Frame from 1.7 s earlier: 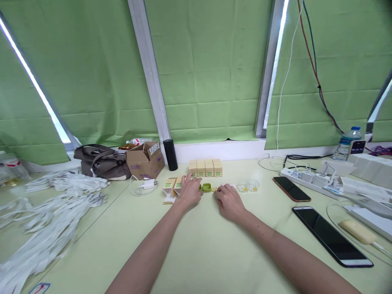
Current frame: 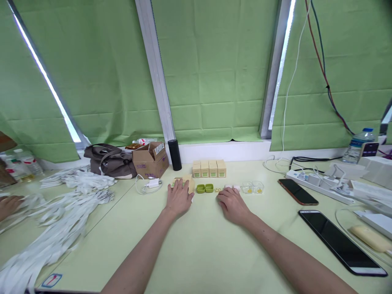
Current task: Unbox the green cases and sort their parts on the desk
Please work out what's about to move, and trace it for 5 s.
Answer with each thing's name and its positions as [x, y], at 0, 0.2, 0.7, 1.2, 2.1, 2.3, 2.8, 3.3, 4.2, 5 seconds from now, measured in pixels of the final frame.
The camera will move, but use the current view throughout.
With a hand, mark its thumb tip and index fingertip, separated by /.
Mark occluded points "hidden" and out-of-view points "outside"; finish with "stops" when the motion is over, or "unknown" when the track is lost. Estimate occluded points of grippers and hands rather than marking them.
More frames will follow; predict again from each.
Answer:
tan carton with green label: [222, 171] [222, 171] [222, 171] [222, 171] [222, 171] [223, 169] [222, 198] [216, 203] [218, 202] [219, 199]
left hand: [191, 193]/[188, 182] [194, 194]/[191, 180] [214, 204]/[218, 199] [209, 204]/[214, 205] [206, 201]/[211, 202] [205, 199]/[210, 199] [213, 195]/[217, 195] [208, 205]/[212, 195] [207, 203]/[209, 193] [202, 201]/[204, 188]
right hand: [222, 202]/[219, 203] [222, 202]/[219, 204] [226, 198]/[224, 201] [238, 175]/[233, 173] [225, 174]/[226, 168] [225, 168]/[226, 164] [229, 190]/[227, 187] [221, 205]/[223, 192] [228, 212]/[223, 192] [222, 202]/[225, 190]

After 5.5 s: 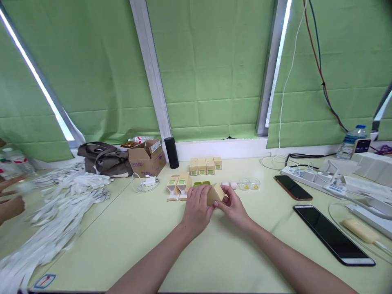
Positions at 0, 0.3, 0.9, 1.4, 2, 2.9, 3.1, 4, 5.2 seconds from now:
green case lid with loop and white insert: hidden hidden hidden hidden hidden hidden hidden [212, 193] [222, 189]
left hand: [215, 203]/[214, 187] [212, 200]/[211, 185] [209, 204]/[215, 195] [210, 201]/[217, 196] [213, 204]/[213, 191] [211, 201]/[212, 183] [211, 201]/[212, 182] [210, 201]/[210, 182] [207, 198]/[211, 182]
right hand: [215, 201]/[218, 190] [219, 196]/[220, 185] [221, 201]/[221, 184] [221, 203]/[221, 184] [227, 192]/[232, 178] [235, 192]/[224, 183] [231, 197]/[216, 184] [227, 196]/[218, 188] [228, 186]/[229, 190]

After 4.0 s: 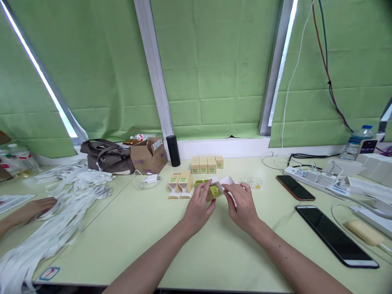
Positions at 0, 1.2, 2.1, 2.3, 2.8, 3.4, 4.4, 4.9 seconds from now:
tan carton with green label: [216, 190] [212, 188] [200, 181] [200, 182] [212, 193] [218, 185] stops
green case lid with loop and white insert: [214, 191] [224, 188] [217, 204] stops
clear plastic case cup: hidden [218, 190] [218, 211] stops
left hand: [212, 199]/[212, 180] [208, 196]/[213, 180] [193, 182]/[197, 177] [194, 183]/[199, 178] [202, 187]/[208, 181] [211, 196]/[212, 182] [212, 198]/[212, 182] [209, 203]/[212, 181]
right hand: [229, 194]/[220, 187] [230, 185]/[231, 189] [220, 199]/[220, 202] [220, 200]/[219, 201] [218, 195]/[215, 188] [224, 188]/[223, 184] [220, 193]/[222, 182] [223, 189]/[222, 183]

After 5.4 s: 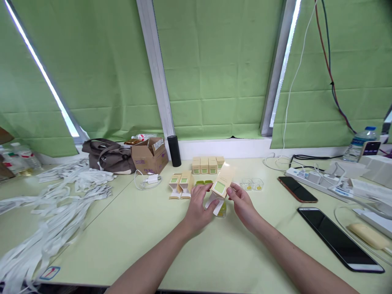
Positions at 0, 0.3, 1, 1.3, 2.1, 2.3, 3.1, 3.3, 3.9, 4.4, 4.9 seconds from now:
tan carton with green label: [221, 185] [220, 187] [220, 187] [221, 187] [220, 192] [218, 191] [183, 193] [181, 205] stops
green case lid with loop and white insert: [223, 207] [223, 207] [223, 207] [223, 207] [223, 207] [223, 207] [223, 207] [223, 207] [223, 207] [222, 204] [224, 190]
clear plastic case cup: [222, 213] [222, 213] [222, 213] [222, 213] [222, 213] [222, 213] [222, 213] [222, 213] [222, 213] [220, 212] [217, 193]
left hand: [216, 199]/[214, 186] [213, 197]/[214, 189] [216, 198]/[212, 183] [207, 189]/[209, 185] [206, 193]/[207, 193] [200, 193]/[206, 194] [180, 196]/[172, 202] [176, 207]/[170, 215] [172, 207]/[168, 215] [204, 204]/[210, 198] [215, 187]/[216, 186]
right hand: [227, 188]/[223, 183] [225, 189]/[220, 187] [227, 187]/[220, 187] [229, 185]/[224, 185] [227, 194]/[227, 183] [225, 199]/[228, 182] [228, 190]/[227, 184] [227, 191]/[226, 186] [227, 193]/[225, 187] [225, 216]/[220, 195] [220, 196]/[221, 189]

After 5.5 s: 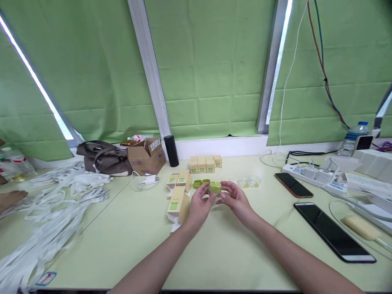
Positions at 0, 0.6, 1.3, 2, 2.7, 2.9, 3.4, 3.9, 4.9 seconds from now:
green case lid with loop and white insert: [215, 187] [217, 191] [218, 190] [212, 189] [211, 195] [209, 194] [202, 190] stops
clear plastic case cup: [215, 195] [213, 196] [217, 196] [215, 195] [215, 198] [216, 198] [219, 191] [221, 188] [262, 187]
left hand: [217, 192]/[211, 183] [212, 200]/[210, 190] [218, 200]/[214, 188] [213, 193]/[209, 180] [211, 189]/[210, 193] [207, 186]/[206, 190] [200, 183]/[200, 188] stops
right hand: [220, 193]/[219, 184] [217, 202]/[215, 186] [218, 198]/[221, 186] [220, 194]/[221, 189] [213, 202]/[214, 191] [214, 202]/[215, 190] [221, 198]/[222, 186] [224, 193]/[228, 180] [268, 189]/[265, 192]

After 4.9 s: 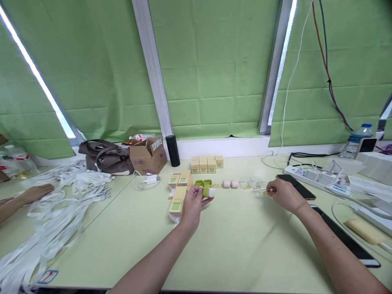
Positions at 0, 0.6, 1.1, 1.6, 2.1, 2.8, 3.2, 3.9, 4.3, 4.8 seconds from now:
green case lid with loop and white insert: [206, 192] [207, 192] [207, 192] [207, 192] [208, 192] [210, 192] [219, 189] [219, 191] [218, 189] [216, 190]
clear plastic case cup: [264, 189] [258, 186] hidden hidden hidden [258, 184] stops
left hand: [204, 185]/[203, 191] [204, 185]/[203, 191] [204, 185]/[203, 191] [204, 185]/[203, 191] [205, 185]/[203, 191] [210, 188]/[208, 191] [217, 193]/[213, 191] [217, 199]/[214, 187] stops
right hand: [270, 191]/[267, 193] [265, 188]/[260, 187] [251, 194]/[248, 193] [250, 199]/[242, 187] [250, 197]/[241, 186] [210, 200]/[212, 186] [216, 195]/[220, 184] [216, 197]/[220, 185] [217, 193]/[225, 181] [218, 190]/[214, 184]

